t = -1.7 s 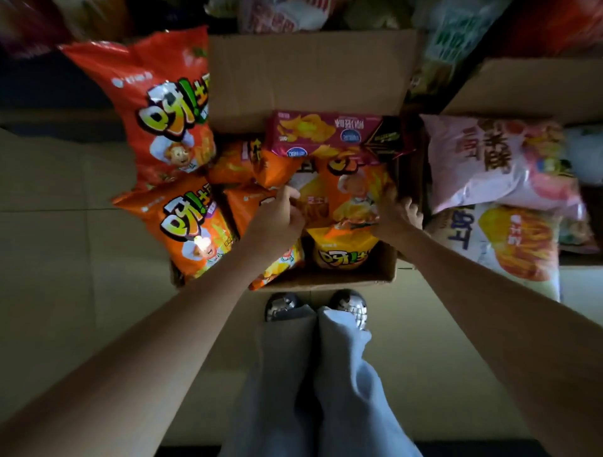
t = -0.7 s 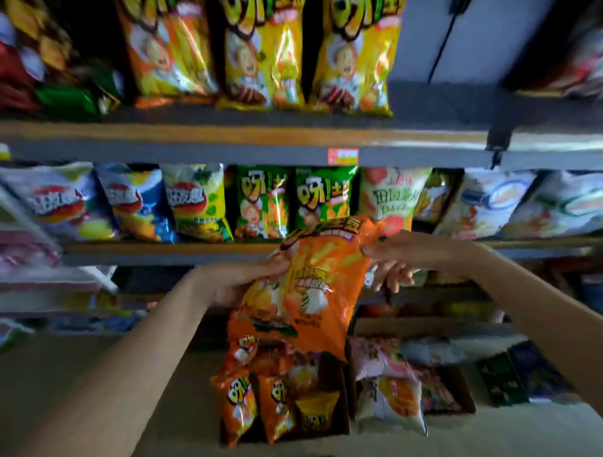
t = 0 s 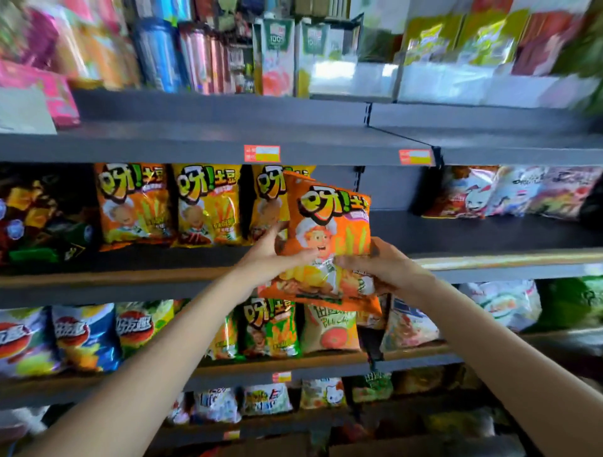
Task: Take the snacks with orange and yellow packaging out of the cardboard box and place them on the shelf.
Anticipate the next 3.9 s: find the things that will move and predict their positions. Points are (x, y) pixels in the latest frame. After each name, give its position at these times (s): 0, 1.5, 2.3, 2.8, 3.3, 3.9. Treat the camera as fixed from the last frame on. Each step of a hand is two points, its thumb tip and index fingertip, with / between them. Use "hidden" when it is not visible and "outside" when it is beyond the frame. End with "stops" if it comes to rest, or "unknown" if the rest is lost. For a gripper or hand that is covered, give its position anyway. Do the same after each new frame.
orange potato stick bag: (325, 242) hidden hidden hidden (286, 213) (286, 213)
red potato stick bag: hidden hidden outside outside (119, 318) (115, 208)
left hand: (320, 248)/(296, 219) (206, 450)/(213, 418) outside unknown
right hand: (329, 263)/(343, 252) (267, 418)/(264, 399) outside (159, 448)/(166, 435) (148, 312)/(210, 259) (112, 225)/(156, 190)

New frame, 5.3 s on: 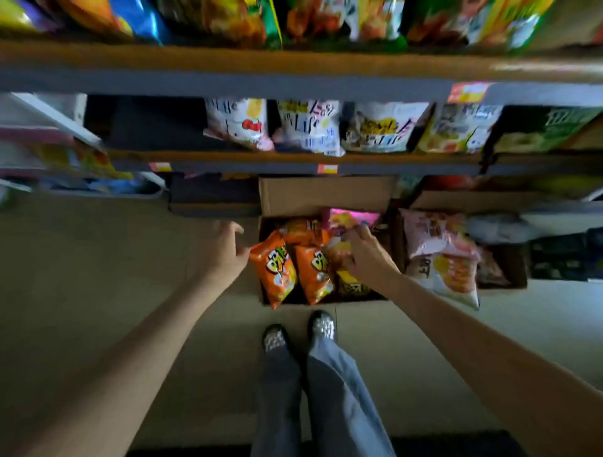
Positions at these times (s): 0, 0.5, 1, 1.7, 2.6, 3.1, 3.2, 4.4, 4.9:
orange potato stick bag: (274, 268) (272, 270) (281, 218) hidden hidden hidden hidden hidden hidden
orange potato stick bag: (303, 232) (303, 232) (303, 232) (303, 232) (303, 232) (303, 232) (303, 232) (359, 243) hidden
left hand: (243, 250)/(241, 235) (218, 271)/(215, 251) (284, 251)/(260, 177) unknown
right hand: (346, 253)/(345, 232) (253, 260)/(241, 245) (261, 190)/(263, 177) unknown

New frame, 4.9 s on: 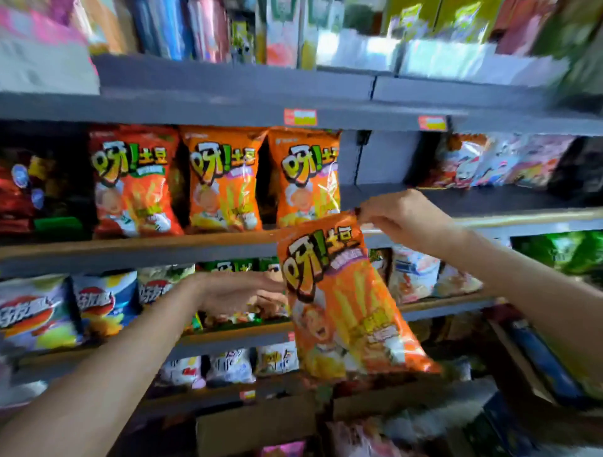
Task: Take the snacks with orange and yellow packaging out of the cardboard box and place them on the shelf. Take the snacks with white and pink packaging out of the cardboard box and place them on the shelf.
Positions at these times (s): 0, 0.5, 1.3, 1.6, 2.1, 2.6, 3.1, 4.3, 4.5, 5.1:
orange potato stick bag: (347, 300) (449, 215) (385, 175) (354, 171) (353, 166) hidden hidden hidden hidden hidden
long pink chip pack: (283, 449) (283, 449) (283, 449) (283, 449) (283, 449) (283, 449) (283, 449) (288, 456) (274, 448) (81, 289)
left hand: (291, 290)/(300, 283) (440, 210)/(412, 210) (374, 194)/(370, 172) (357, 208)/(355, 195) (359, 211)/(359, 211) (255, 431)/(255, 412) outside outside outside/(249, 455) (70, 290)/(98, 281)
right hand: (368, 216)/(360, 222) (452, 164)/(442, 173) (374, 178)/(383, 168) (353, 175)/(364, 163) (358, 186)/(358, 169) (331, 363)/(327, 368) outside/(268, 442) (282, 454)/(278, 445) (266, 426)/(265, 412) (104, 292)/(113, 270)

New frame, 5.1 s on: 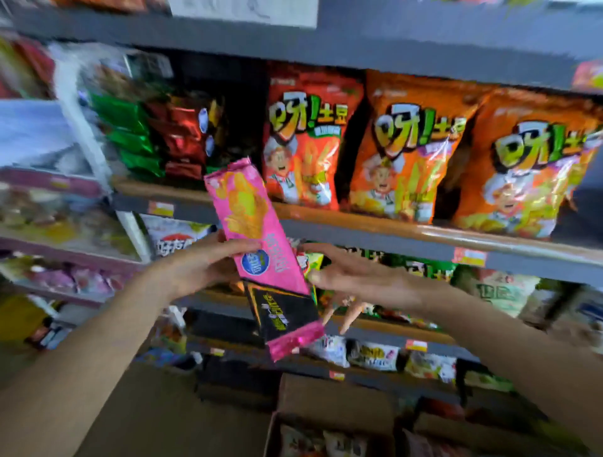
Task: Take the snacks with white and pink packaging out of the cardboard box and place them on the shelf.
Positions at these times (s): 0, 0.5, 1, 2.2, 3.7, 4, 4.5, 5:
long pink chip pack: (264, 259) (208, 156) (205, 130) hidden hidden hidden hidden hidden
left hand: (264, 263)/(272, 251) (215, 151)/(219, 164) (189, 156)/(198, 151) outside/(358, 448) outside/(574, 326) outside (593, 205)/(600, 193) (562, 225)/(562, 215)
right hand: (303, 278)/(292, 245) (206, 201)/(219, 177) (216, 161)/(213, 159) outside outside outside outside outside

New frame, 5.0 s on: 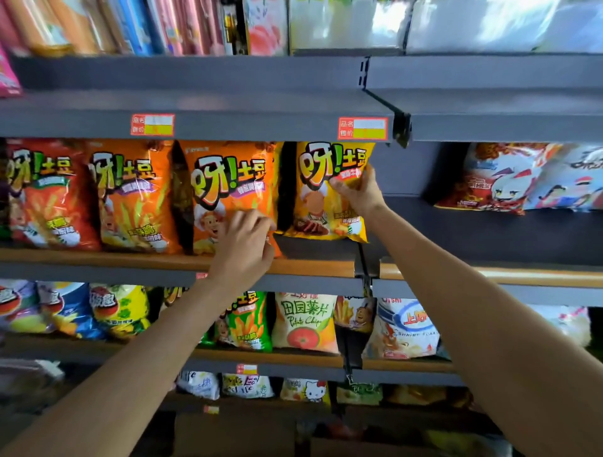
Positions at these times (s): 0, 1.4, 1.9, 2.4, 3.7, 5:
yellow potato stick bag: (330, 191) hidden hidden (352, 183) stops
orange potato stick bag: hidden outside outside (32, 426) (345, 202) (332, 202)
left hand: (264, 242)/(270, 231) outside outside (90, 367)/(98, 355) (275, 263)/(268, 225) (308, 252)/(290, 217)
right hand: (328, 178)/(355, 164) outside unknown

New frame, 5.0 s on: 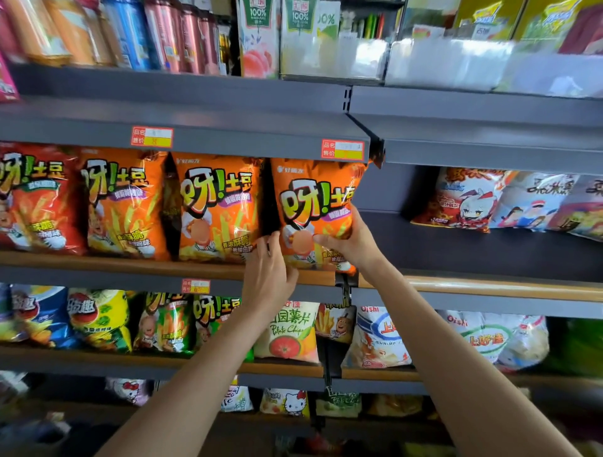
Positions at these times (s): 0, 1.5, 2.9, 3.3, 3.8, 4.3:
white Oishi cheese stick bag: hidden outside (525, 437) outside outside (553, 261)
left hand: (292, 261)/(277, 228) outside (466, 402)/(437, 371) (588, 351)/(580, 348) (598, 332)/(532, 242) (525, 241)/(504, 243)
right hand: (311, 238)/(332, 206) outside (592, 411)/(567, 381) outside outside (579, 256)/(563, 254)

